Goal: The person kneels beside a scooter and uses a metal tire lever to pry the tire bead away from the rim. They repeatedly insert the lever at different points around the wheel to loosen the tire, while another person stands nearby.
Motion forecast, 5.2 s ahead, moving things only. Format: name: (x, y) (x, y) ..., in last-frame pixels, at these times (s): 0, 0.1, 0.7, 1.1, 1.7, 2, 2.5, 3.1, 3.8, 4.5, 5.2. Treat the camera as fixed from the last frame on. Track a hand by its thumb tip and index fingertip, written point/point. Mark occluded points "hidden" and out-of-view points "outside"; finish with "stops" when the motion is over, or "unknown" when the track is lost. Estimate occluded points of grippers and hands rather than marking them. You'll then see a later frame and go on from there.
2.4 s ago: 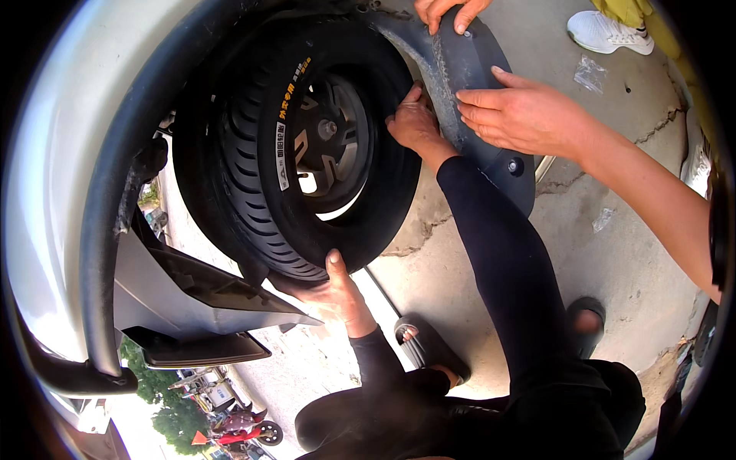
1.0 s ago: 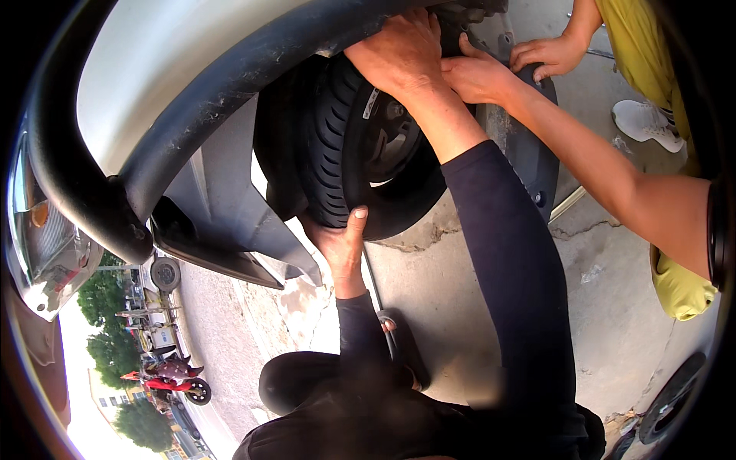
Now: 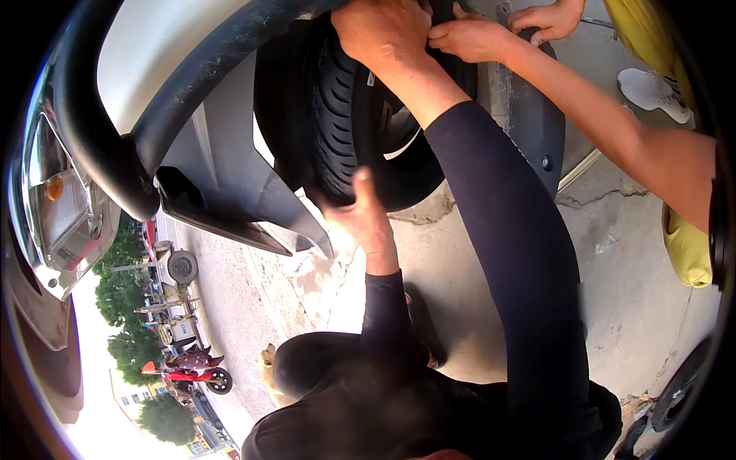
left hand: (362, 163)/(308, 171) (387, 160)/(316, 167) (378, 173)/(314, 155) (383, 175)/(307, 159) (375, 179)/(313, 170) (380, 183)/(313, 168) (377, 187)/(310, 169) (383, 183)/(320, 169) (381, 180)/(315, 169) (383, 185)/(313, 170) (304, 175)/(305, 154)
right hand: outside outside (405, 168)/(419, 147) (422, 164)/(459, 162) (444, 138)/(441, 153) (439, 140)/(445, 153) (432, 139)/(444, 156) (448, 129)/(456, 144) (444, 131)/(456, 144) (437, 145)/(465, 146) (326, 42)/(407, 1)

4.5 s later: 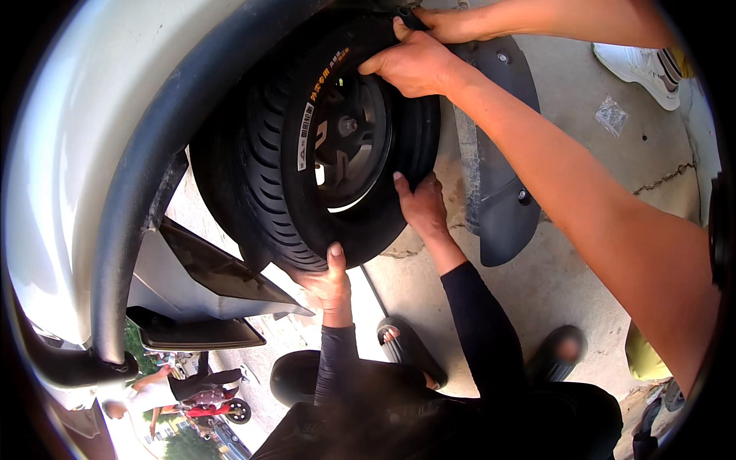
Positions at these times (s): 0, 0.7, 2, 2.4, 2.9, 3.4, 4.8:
black rubber scooter tire: (331, 140) (313, 170) (338, 156) (353, 188) (352, 195) (351, 187) (448, 208)
left hand: (337, 245)/(270, 234) (257, 251)/(258, 221) (305, 230)/(283, 225) (355, 291)/(323, 272) (352, 306)/(325, 265) (382, 259)/(316, 249) outside
right hand: (395, 178)/(426, 170) (236, 122)/(314, 47) (250, 151)/(330, 89) (314, 281)/(371, 202) (331, 264)/(387, 182) (291, 194)/(367, 113) (533, 214)/(514, 165)

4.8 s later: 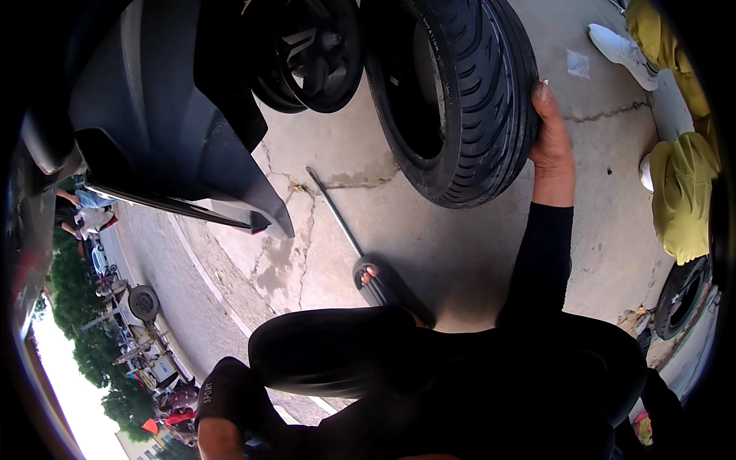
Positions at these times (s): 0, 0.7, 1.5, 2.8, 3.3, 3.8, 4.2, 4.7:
black rubber scooter tire: (451, 92) (353, 60) (334, 60) (327, 47) (316, 65) (314, 66) (321, 58) (331, 56)
left hand: outside (392, 151)/(305, 116) (314, 155)/(274, 145) (303, 142)/(263, 137) (319, 132)/(252, 141) (309, 130)/(248, 138) (307, 137)/(253, 142) (310, 120)/(253, 130)
right hand: (536, 81)/(506, 61) (330, 29)/(358, 1) (270, 153)/(335, 71) (235, 64)/outside (337, 83)/(347, 64) (334, 81)/(345, 53) (326, 82)/(343, 57) (323, 88)/(345, 68)

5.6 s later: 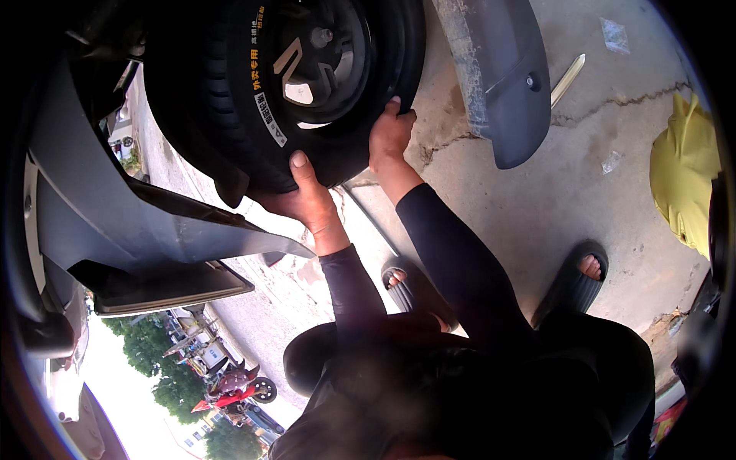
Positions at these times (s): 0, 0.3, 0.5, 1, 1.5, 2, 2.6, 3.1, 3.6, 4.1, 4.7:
black rubber scooter tire: (311, 71) (309, 74) (303, 74) (314, 71) (288, 90) (280, 84) (287, 87) (296, 73) (285, 87) (271, 95) (274, 84)
metal tire lever: (371, 222) (371, 222) (371, 222) (368, 211) (446, 212) (410, 99) (410, 94) (414, 73) (381, 75) (339, 92) (341, 76)
left hand: (295, 149)/(246, 158) (298, 151)/(248, 166) (294, 155)/(242, 168) (304, 153)/(241, 165) (295, 164)/(239, 166) (284, 177)/(241, 168) (284, 179)/(246, 170) (304, 158)/(243, 161) (282, 181)/(256, 158) (272, 194)/(251, 167) (276, 191)/(253, 168)
right hand: (392, 100)/(404, 108) (388, 95)/(398, 101) (375, 179)/(384, 173) (378, 235)/(382, 227) (493, 247)/(500, 249) (452, 174)/(449, 163) (463, 177)/(450, 137) (467, 118)/(465, 107) (410, 141)/(426, 152) (385, 159)/(402, 151) (368, 146)/(392, 144)

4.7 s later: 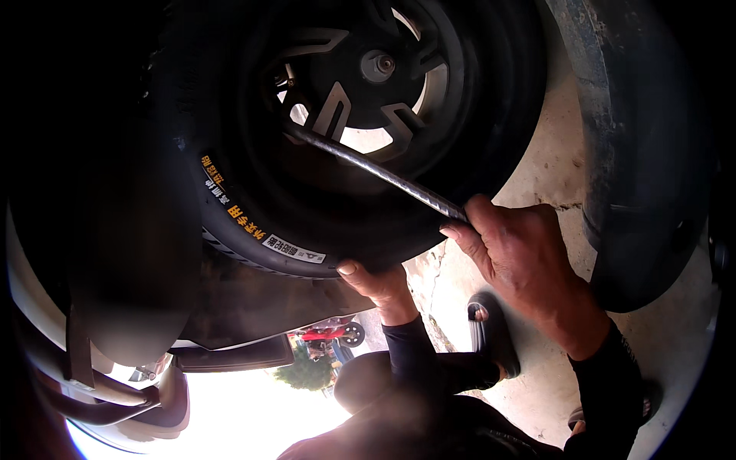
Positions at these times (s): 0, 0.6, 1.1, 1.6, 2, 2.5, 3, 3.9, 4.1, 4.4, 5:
black rubber scooter tire: (345, 115) (342, 132) (343, 104) (373, 103) (390, 122) (380, 125) (374, 113) (374, 112) (365, 117) (369, 104) (373, 103)
metal tire lever: (385, 176) (354, 176) (434, 174) (326, 232) (153, 381) hidden (138, 404) (216, 281) (220, 309) (219, 386) (429, 121)
left hand: (333, 269)/(330, 211) (328, 278)/(324, 223) (353, 252)/(323, 210) (376, 223)/(324, 201) (384, 219)/(327, 204) (387, 217)/(327, 210) (359, 218)/(313, 217) (346, 220)/(317, 215) (346, 217)/(314, 208) (355, 219)/(320, 211) (365, 219)/(316, 207)
right hand: (448, 234)/(480, 236) (414, 226)/(445, 225) (558, 300)/(532, 191) unknown

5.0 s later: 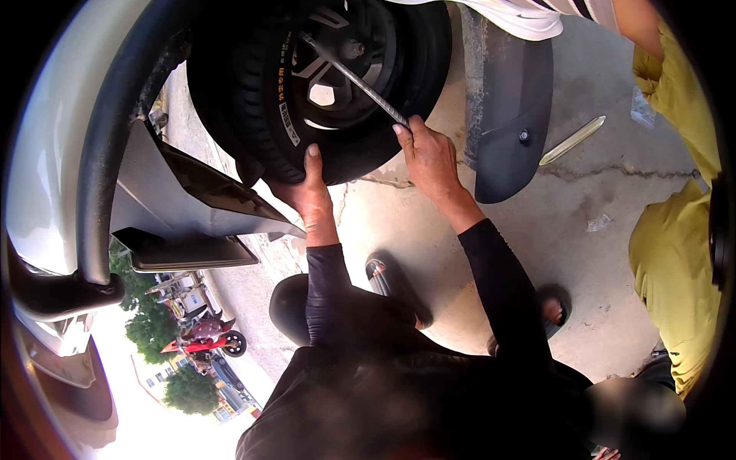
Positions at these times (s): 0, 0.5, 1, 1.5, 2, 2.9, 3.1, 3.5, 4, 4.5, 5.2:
black rubber scooter tire: (339, 71) (339, 79) (336, 95) (349, 87) (345, 96) (362, 79) (344, 83) (347, 87) (356, 81) (348, 85) (340, 85)
metal tire lever: (368, 91) (417, 136) hidden hidden hidden hidden hidden (425, 98) (418, 82) (430, 121) (427, 132)
left hand: (314, 146)/(266, 142) (322, 146)/(268, 146) (334, 143)/(274, 144) (337, 140)/(275, 142) (338, 147)/(275, 140) (346, 152)/(277, 139) (340, 150)/(272, 139) (340, 151)/(275, 138) (346, 145)/(279, 136) (341, 149)/(276, 140) (335, 148)/(270, 140)
right hand: (391, 138)/(403, 147) (446, 188)/(450, 162) (402, 72)/(403, 58) (385, 39)/(388, 29) (398, 42)/(404, 32) (389, 38)/(390, 32) (417, 69)/(422, 64) (474, 128)/(471, 128) (461, 101)/(459, 103) (458, 166)/(464, 148) (442, 175)/(450, 164)

